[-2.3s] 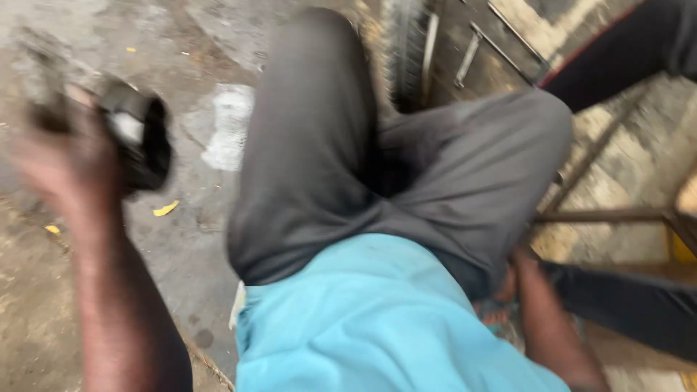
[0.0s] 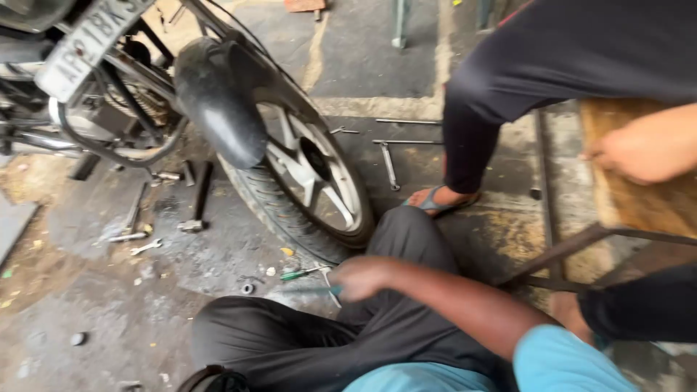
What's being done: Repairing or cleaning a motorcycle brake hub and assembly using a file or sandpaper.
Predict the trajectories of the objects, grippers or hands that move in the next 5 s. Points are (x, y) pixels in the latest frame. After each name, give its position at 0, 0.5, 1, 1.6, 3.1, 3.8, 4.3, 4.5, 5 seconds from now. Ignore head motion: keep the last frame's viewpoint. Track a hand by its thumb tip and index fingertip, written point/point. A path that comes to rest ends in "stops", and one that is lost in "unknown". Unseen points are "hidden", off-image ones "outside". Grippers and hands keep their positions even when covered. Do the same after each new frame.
round metal drum brake assembly: hidden hidden (232, 372) outside outside stops
blue hacksaw blade: (310, 290) hidden hidden (483, 223) (237, 353) (287, 316) (258, 323) (246, 347) (259, 263)
dark grey rag: hidden hidden hidden (452, 235) (228, 323) (194, 325) (282, 284) (270, 285) (272, 274)
right hand: (342, 291)/(336, 284) (482, 316)/(482, 319) (474, 391)/(474, 384) (453, 252)/(450, 247) (272, 353)/(289, 357) (300, 325)/(306, 334) (280, 332)/(259, 317) (275, 358)/(250, 342) (263, 269)/(265, 270)

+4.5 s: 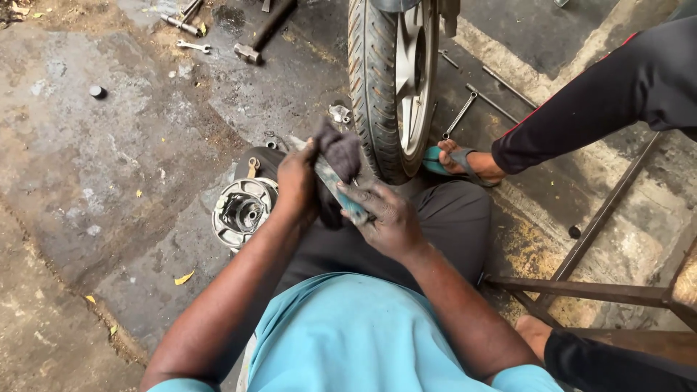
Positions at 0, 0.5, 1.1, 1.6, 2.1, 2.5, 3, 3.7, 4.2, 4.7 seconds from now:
round metal drum brake assembly: (246, 212) (246, 212) (247, 209) (271, 216) (275, 202) (285, 207) (269, 194) (258, 191) stops
blue hacksaw blade: (332, 183) (386, 129) (358, 163) (313, 191) (300, 190) (308, 188) (294, 170) (271, 181) (273, 167) (272, 166)
dark grey rag: (339, 159) (354, 151) (327, 167) stops
left hand: (310, 140)/(327, 142) (335, 160)/(341, 154) (225, 167)/(223, 178) (241, 189)/(244, 195) (297, 261)/(267, 225) (255, 175)/(270, 173) (252, 165)/(247, 154) (242, 162)/(245, 156) stops
right hand: (345, 210)/(340, 182) (387, 137)/(383, 140) (364, 172)/(358, 164) (308, 192)/(305, 193) (295, 188)/(290, 190) (300, 180)/(296, 185) (297, 179)/(288, 146) (282, 185)/(269, 149) (284, 182)/(275, 145) (286, 186)/(275, 147)

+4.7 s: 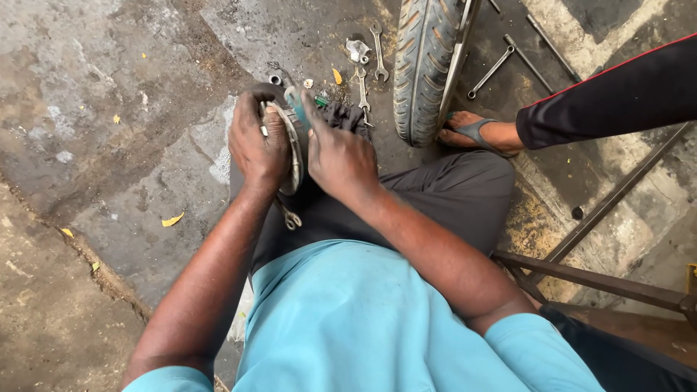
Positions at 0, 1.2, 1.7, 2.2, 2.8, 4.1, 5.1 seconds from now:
blue hacksaw blade: (302, 115) (308, 118) (306, 136) (317, 132) (301, 116) (299, 111) (304, 124)
right hand: (312, 141)/(310, 94) (315, 142)/(319, 94) (316, 147)/(317, 100) (322, 146)/(325, 110) (313, 142)/(306, 100) (309, 139)/(309, 92) (315, 147)/(318, 100)

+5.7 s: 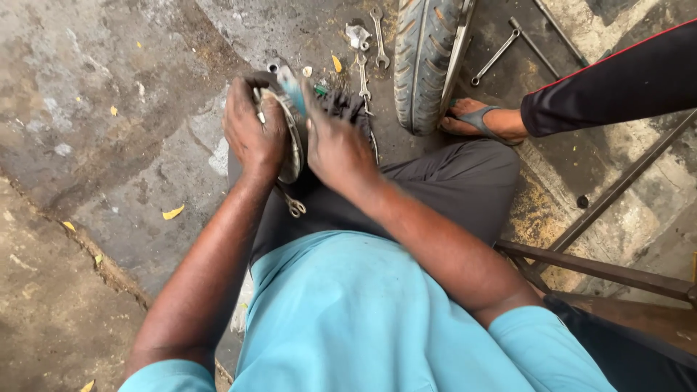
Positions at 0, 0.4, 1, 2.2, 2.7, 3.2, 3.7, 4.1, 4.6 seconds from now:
blue hacksaw blade: (297, 100) (292, 113) (289, 108) (291, 107) (286, 93) (293, 106) (292, 101) (291, 107) (289, 99)
left hand: (268, 96)/(261, 88) (259, 92)/(254, 83) (254, 93)/(253, 84) (261, 89)/(253, 82) (255, 83)/(254, 86) stops
right hand: (310, 131)/(312, 81) (310, 141)/(310, 92) (305, 123)/(295, 74) (305, 117)/(291, 78) (303, 116)/(293, 76) (306, 125)/(304, 83) (308, 122)/(310, 79) (307, 126)/(306, 82) (308, 122)/(303, 77)

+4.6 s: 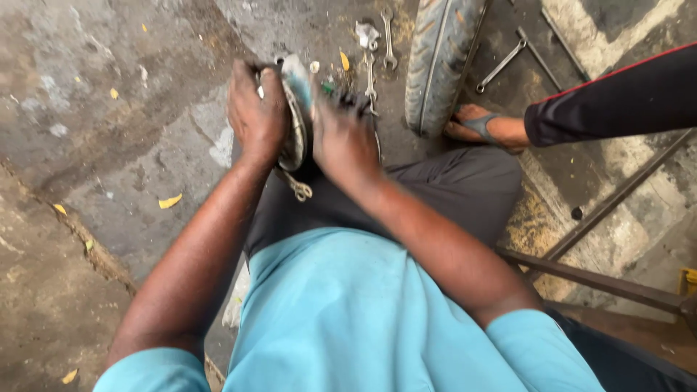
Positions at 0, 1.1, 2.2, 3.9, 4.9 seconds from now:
round metal drum brake assembly: (294, 124) (295, 128) (292, 127) hidden (280, 106)
blue hacksaw blade: (302, 89) (305, 80) (300, 96) hidden (296, 67)
left hand: (269, 72)/(262, 71) (271, 74)/(266, 74) (274, 77)/(266, 71) (310, 37)/(302, 34) (259, 49)/(243, 54)
right hand: (318, 115)/(319, 70) (313, 113)/(319, 68) (313, 114)/(317, 66) (372, 83)/(372, 89) (304, 97)/(307, 50)

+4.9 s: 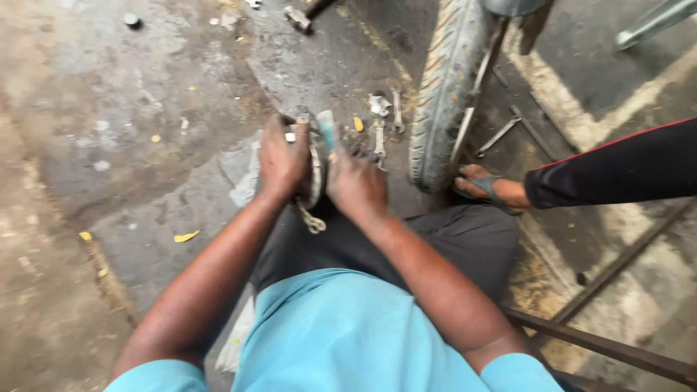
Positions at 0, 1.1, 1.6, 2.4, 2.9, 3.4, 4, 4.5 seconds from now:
blue hacksaw blade: (329, 137) (321, 140) (321, 146) (320, 128) (322, 127) (318, 145) (314, 142) (322, 131)
left hand: (301, 121)/(287, 123) (307, 128)/(300, 122) (306, 128)/(297, 126) (307, 134)/(295, 128) (312, 138)/(294, 124) (307, 138)/(296, 126) (301, 146)/(291, 131) (307, 140)/(294, 124)
right hand: (333, 160)/(339, 125) (331, 159)/(331, 125) (329, 165)/(334, 128) (328, 149)/(331, 115) (329, 147)/(333, 110) (326, 161)/(329, 124) (318, 163)/(322, 129) (327, 155)/(329, 125)

